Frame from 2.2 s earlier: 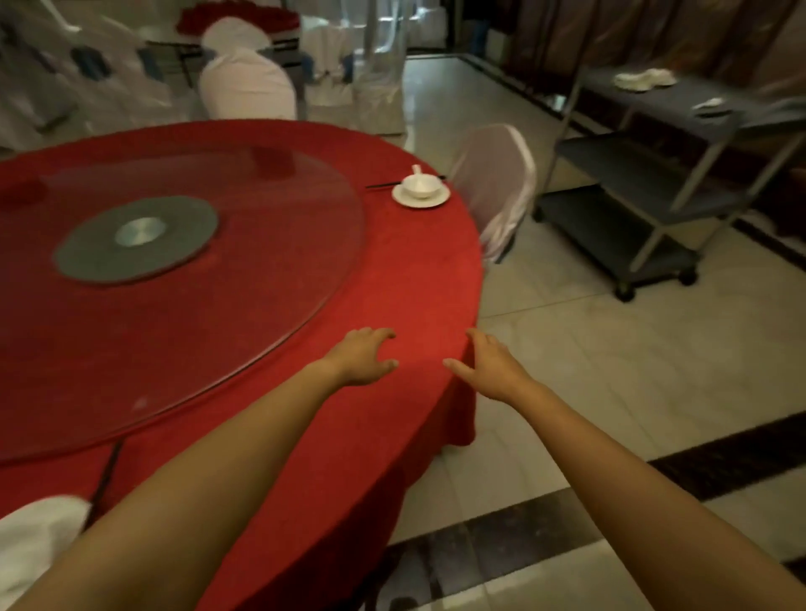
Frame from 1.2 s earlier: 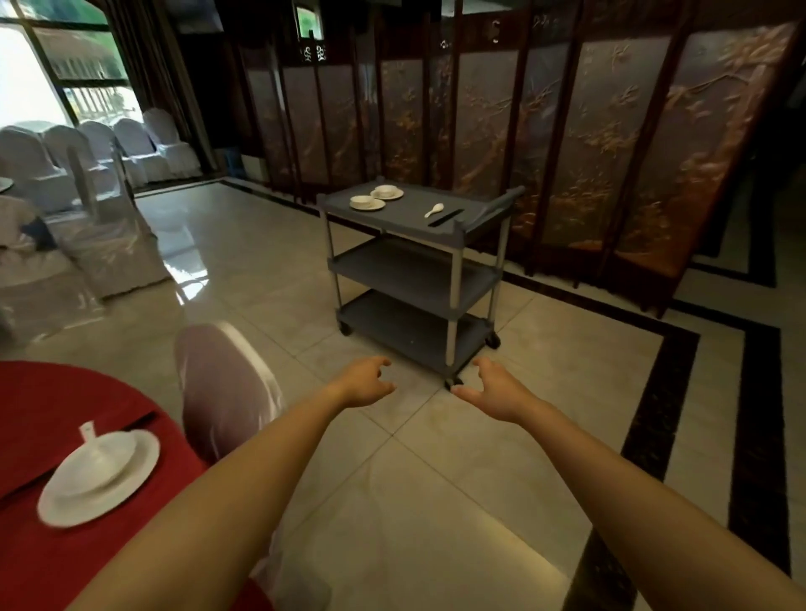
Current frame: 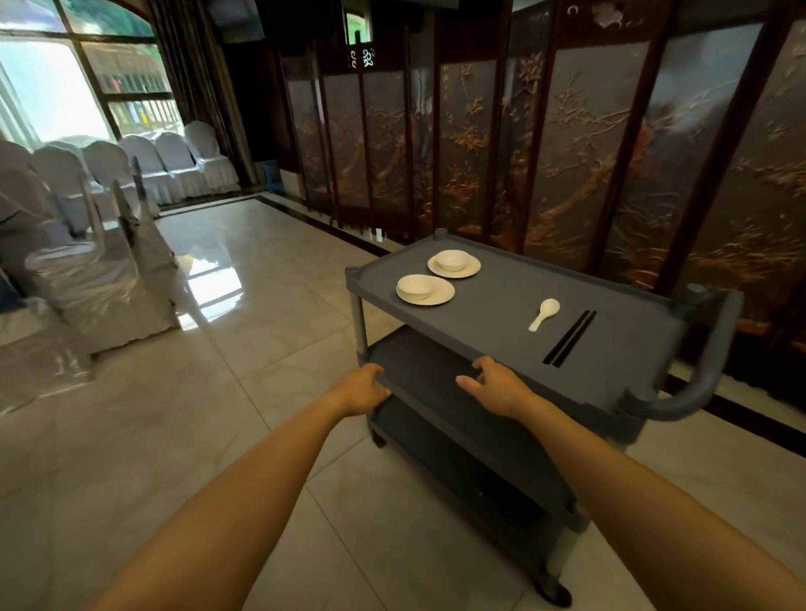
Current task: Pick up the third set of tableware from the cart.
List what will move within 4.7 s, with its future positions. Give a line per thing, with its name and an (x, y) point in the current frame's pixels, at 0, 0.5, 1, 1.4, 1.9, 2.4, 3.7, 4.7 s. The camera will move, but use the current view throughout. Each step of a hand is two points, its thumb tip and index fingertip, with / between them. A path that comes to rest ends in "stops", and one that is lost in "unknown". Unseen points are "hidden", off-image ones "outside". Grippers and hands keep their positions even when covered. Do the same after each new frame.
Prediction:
white plate with small bowl: (423, 290) (423, 290) (423, 290) (427, 292) (432, 293) (479, 293) (518, 299) (536, 331)
white ceramic spoon: (544, 314) (544, 314) (544, 314) (544, 314) (544, 314) (544, 314) (570, 339) (565, 359)
pair of black chopsticks: (565, 338) (565, 338) (565, 338) (565, 338) (565, 338) (565, 338) (565, 338) (532, 346)
left hand: (388, 389)/(381, 370) (388, 300)/(389, 297) (405, 282)/(400, 289) (411, 281)/(413, 285) (420, 278)/(422, 283) (467, 275)/(475, 282) (503, 280)/(510, 286) (547, 302)/(556, 319)
right hand: (457, 376)/(474, 364) (450, 302)/(456, 310) (455, 296)/(452, 308) (448, 300)/(448, 301) (455, 294)/(454, 297) (519, 289)/(514, 299) (572, 348)/(583, 353) (552, 360)/(549, 364)

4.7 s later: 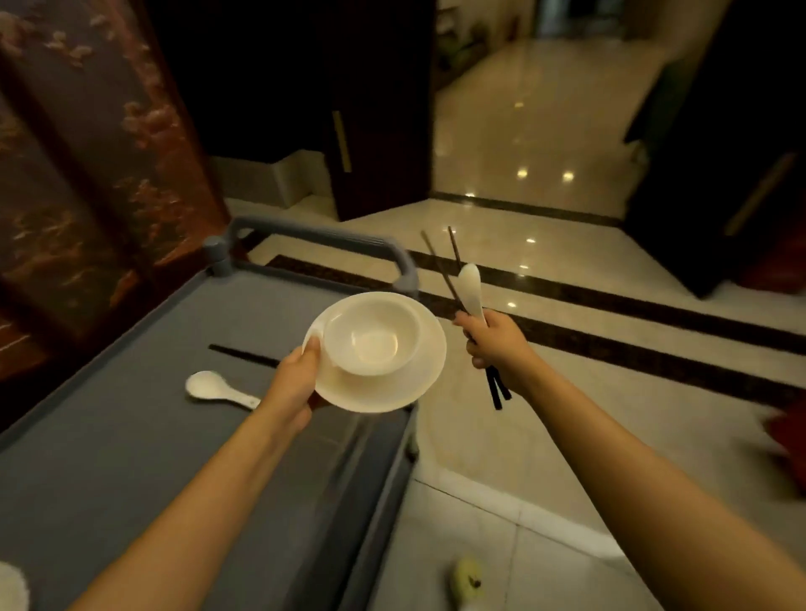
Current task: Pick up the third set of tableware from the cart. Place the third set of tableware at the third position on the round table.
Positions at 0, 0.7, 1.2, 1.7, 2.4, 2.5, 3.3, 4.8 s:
white plate with small bowl: (374, 349) outside hidden hidden hidden hidden hidden hidden
left hand: (318, 332)/(332, 333) outside unknown

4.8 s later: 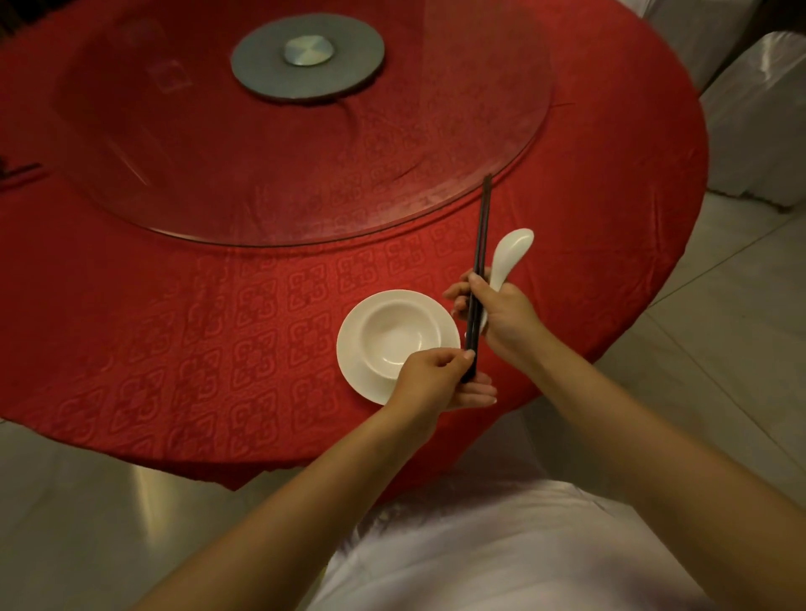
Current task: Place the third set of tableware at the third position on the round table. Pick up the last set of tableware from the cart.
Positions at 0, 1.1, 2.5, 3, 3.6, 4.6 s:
white ceramic spoon: (506, 261) (460, 301) (409, 342) (400, 347) (400, 347) hidden
pair of black chopsticks: (479, 280) (447, 335) (450, 340) (450, 340) (450, 340) hidden
left hand: (469, 351)/(481, 364) (465, 397)/(477, 405) (356, 348)/(357, 330) (313, 343)/(319, 331) outside outside
right hand: (467, 273)/(459, 281) (445, 321)/(447, 315) (436, 335)/(419, 321) (409, 332)/(401, 295) outside/(15, 464) outside

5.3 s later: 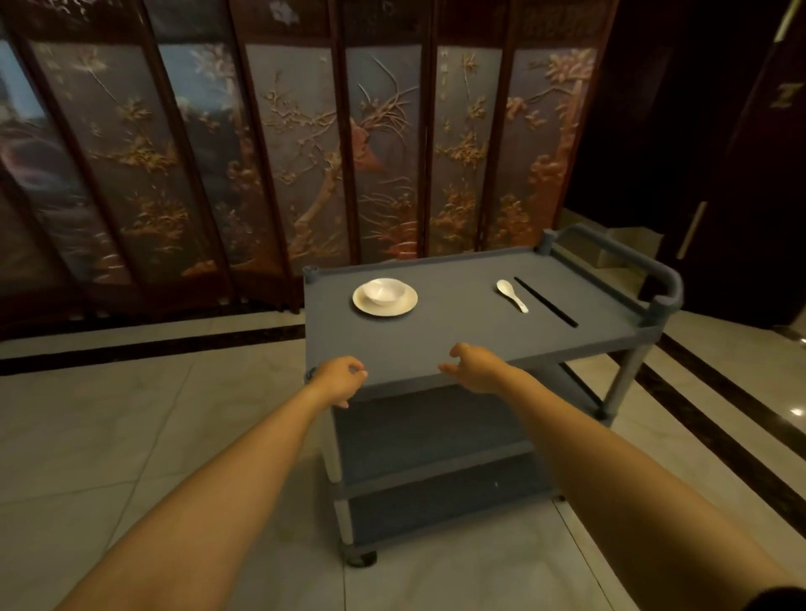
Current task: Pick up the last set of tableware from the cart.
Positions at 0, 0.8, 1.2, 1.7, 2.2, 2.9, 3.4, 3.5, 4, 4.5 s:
white plate with small bowl: (384, 296) (384, 296) (385, 302) (391, 295) (429, 273) (462, 275) (476, 280) (477, 281) (508, 277) (589, 326)
white ceramic spoon: (510, 295) (510, 295) (510, 295) (510, 295) (510, 295) (519, 287) (530, 299) (531, 300) (579, 275) (671, 337)
pair of black chopsticks: (545, 301) (545, 301) (545, 301) (545, 301) (545, 301) (545, 301) (536, 295) (536, 295) (570, 288) (649, 354)
left hand: (363, 371)/(360, 367) (359, 303)/(346, 303) (361, 300)/(355, 304) (369, 291)/(364, 292) (412, 262)/(413, 264) (443, 264)/(444, 268) (455, 268)/(455, 273) (457, 268)/(456, 273) (487, 263)/(488, 265) (564, 303)/(574, 307)
right hand: (439, 365)/(453, 356) (417, 291)/(425, 297) (409, 292)/(415, 303) (416, 289)/(415, 292) (471, 267)/(473, 278) (527, 294)/(531, 293) (544, 303)/(546, 301) (545, 304)/(546, 302) (563, 280)/(558, 291) (634, 343)/(646, 353)

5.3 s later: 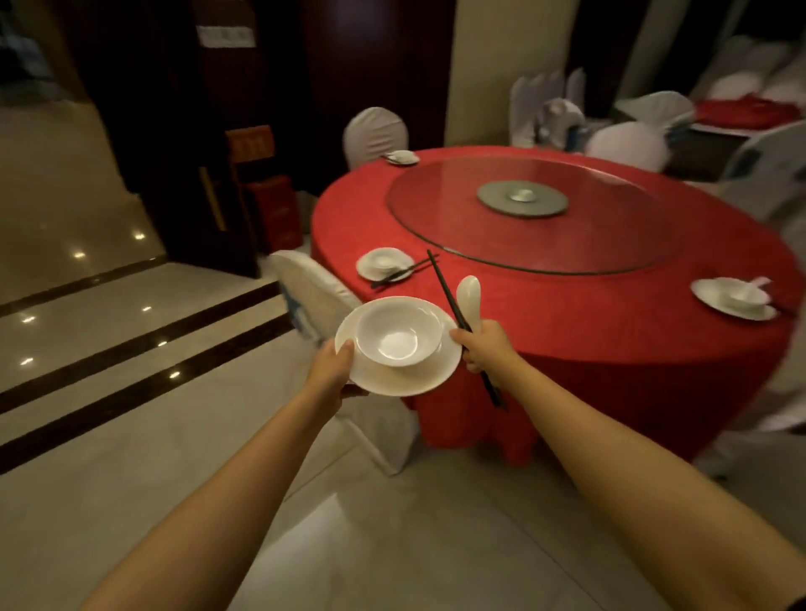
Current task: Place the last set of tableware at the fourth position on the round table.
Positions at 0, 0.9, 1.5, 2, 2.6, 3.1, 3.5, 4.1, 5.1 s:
white plate with small bowl: (398, 344) outside outside outside outside outside outside outside (801, 159)
white ceramic spoon: (470, 304) outside outside outside outside outside outside outside outside
pair of black chopsticks: (465, 329) outside outside outside outside outside outside outside outside
left hand: (354, 332)/(359, 328) (778, 316)/(775, 322) outside outside outside outside outside outside (793, 159)/(782, 161)
right hand: (455, 337)/(461, 341) outside outside outside outside outside outside outside outside

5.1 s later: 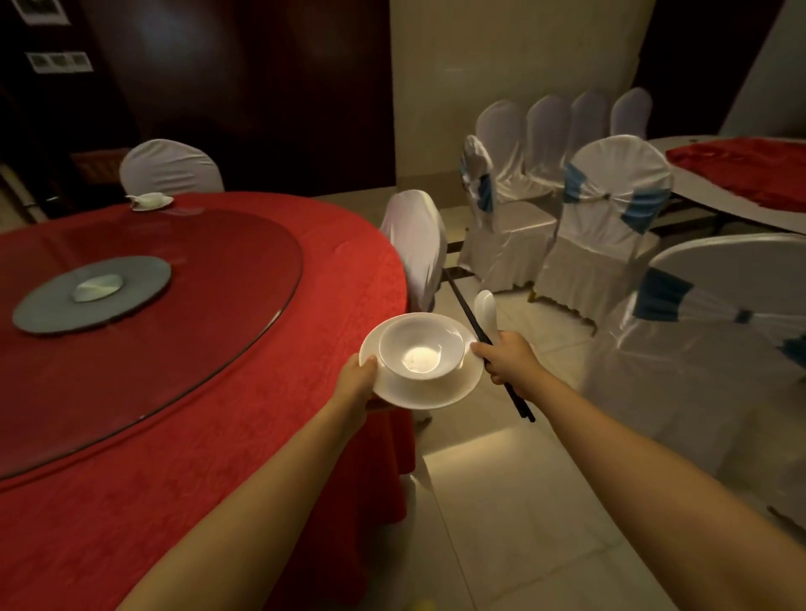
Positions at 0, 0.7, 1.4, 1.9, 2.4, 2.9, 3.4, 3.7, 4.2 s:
white plate with small bowl: (421, 358) (383, 270) (370, 261) (353, 263) stops
white ceramic spoon: (486, 316) (408, 236) (371, 233) (345, 243) (342, 244) (323, 200) (329, 207) (333, 222) (330, 249)
pair of black chopsticks: (489, 346) (416, 251) (379, 239) (353, 246) (352, 245) (330, 209) (344, 213) (352, 229) (348, 249)
left hand: (377, 355)/(382, 350) (357, 280)/(358, 280) (361, 279)/(358, 281) (348, 278)/(344, 283) (349, 276)/(341, 285) (357, 227)/(357, 231) (373, 221)/(375, 213) (383, 233)/(383, 225) (383, 248)/(382, 249)
right hand: (479, 350)/(483, 354) (408, 253)/(408, 255) (378, 244)/(383, 245) (354, 248)/(359, 252) (349, 249)/(354, 249) (325, 212)/(331, 211) (331, 214)/(336, 220) (339, 234)/(345, 228) (341, 254)/(339, 253)

